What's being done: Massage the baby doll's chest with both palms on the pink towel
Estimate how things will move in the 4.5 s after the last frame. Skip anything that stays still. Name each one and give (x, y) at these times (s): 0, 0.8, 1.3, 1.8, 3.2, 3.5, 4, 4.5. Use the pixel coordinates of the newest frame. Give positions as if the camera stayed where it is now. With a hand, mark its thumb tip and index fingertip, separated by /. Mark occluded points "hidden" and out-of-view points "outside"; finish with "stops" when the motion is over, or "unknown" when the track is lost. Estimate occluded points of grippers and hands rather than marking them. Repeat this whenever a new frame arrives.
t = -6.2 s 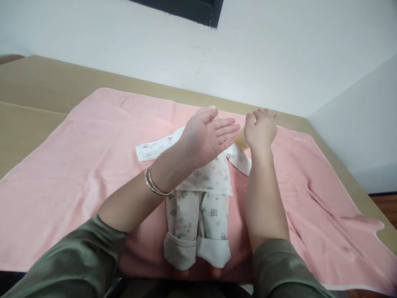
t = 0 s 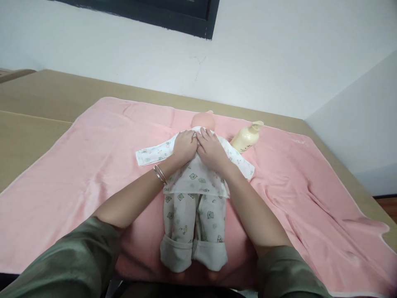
left hand: (194, 136)/(198, 139) (191, 131)/(196, 132) (197, 138)/(197, 131) (196, 135)/(197, 140) (197, 138)/(199, 138) (198, 139)/(199, 134) (202, 147)/(205, 138) (197, 137)/(198, 139)
right hand: (198, 144)/(196, 132) (206, 139)/(215, 133) (206, 136)/(208, 128) (204, 145)/(205, 139) (205, 146)/(202, 144) (206, 139)/(208, 134) (206, 139)/(210, 134) (205, 140)/(205, 136)

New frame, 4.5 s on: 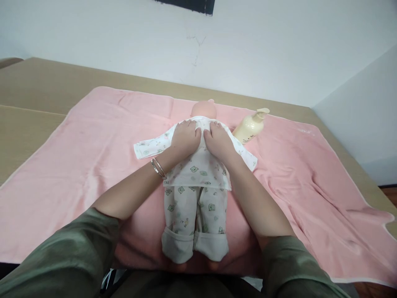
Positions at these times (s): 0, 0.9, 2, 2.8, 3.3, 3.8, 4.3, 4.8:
left hand: (197, 127)/(198, 129) (200, 139)/(202, 137) (196, 129)/(198, 133) (183, 113)/(191, 106) (187, 115)/(194, 108) (217, 100)/(224, 95) (229, 91)/(256, 95) (227, 100)/(226, 106)
right hand: (206, 130)/(205, 126) (204, 133)/(209, 123) (199, 136)/(202, 125) (196, 134)/(197, 120) (195, 135)/(197, 122) (240, 108)/(239, 89) (243, 102)/(246, 99) (247, 103)/(242, 109)

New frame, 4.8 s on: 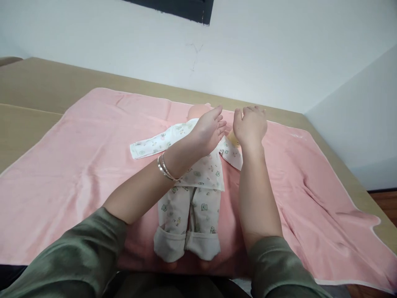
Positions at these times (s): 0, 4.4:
left hand: (220, 104)/(220, 110) (188, 106)/(193, 91)

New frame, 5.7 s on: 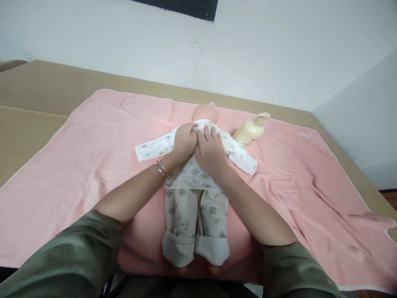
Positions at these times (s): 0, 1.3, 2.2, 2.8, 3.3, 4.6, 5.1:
left hand: (192, 130)/(199, 125) (197, 126)/(199, 122) (199, 136)/(203, 140) (202, 140)/(203, 140) (199, 133)/(200, 134) (201, 142)/(201, 144) (195, 132)/(196, 139)
right hand: (200, 141)/(200, 128) (203, 134)/(204, 124) (207, 133)/(213, 127) (208, 133)/(209, 133) (207, 134)/(210, 128) (209, 133)/(209, 132) (207, 139)/(204, 139)

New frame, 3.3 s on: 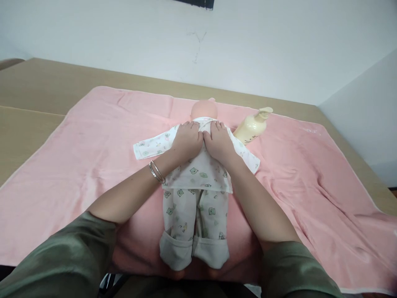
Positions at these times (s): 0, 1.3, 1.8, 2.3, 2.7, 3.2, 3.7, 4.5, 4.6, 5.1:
left hand: (198, 131)/(199, 132) (199, 140)/(200, 142) (194, 130)/(195, 137) (195, 129)/(195, 134) (198, 132)/(198, 133) (199, 137)/(198, 138) (196, 129)/(194, 134) stops
right hand: (206, 131)/(209, 125) (208, 130)/(208, 129) (205, 137)/(202, 137) (204, 132)/(208, 121) (205, 131)/(210, 121) (208, 136)/(204, 133) (205, 139)/(208, 131) (204, 137)/(204, 130) (204, 137)/(203, 134) (206, 136)/(203, 138)

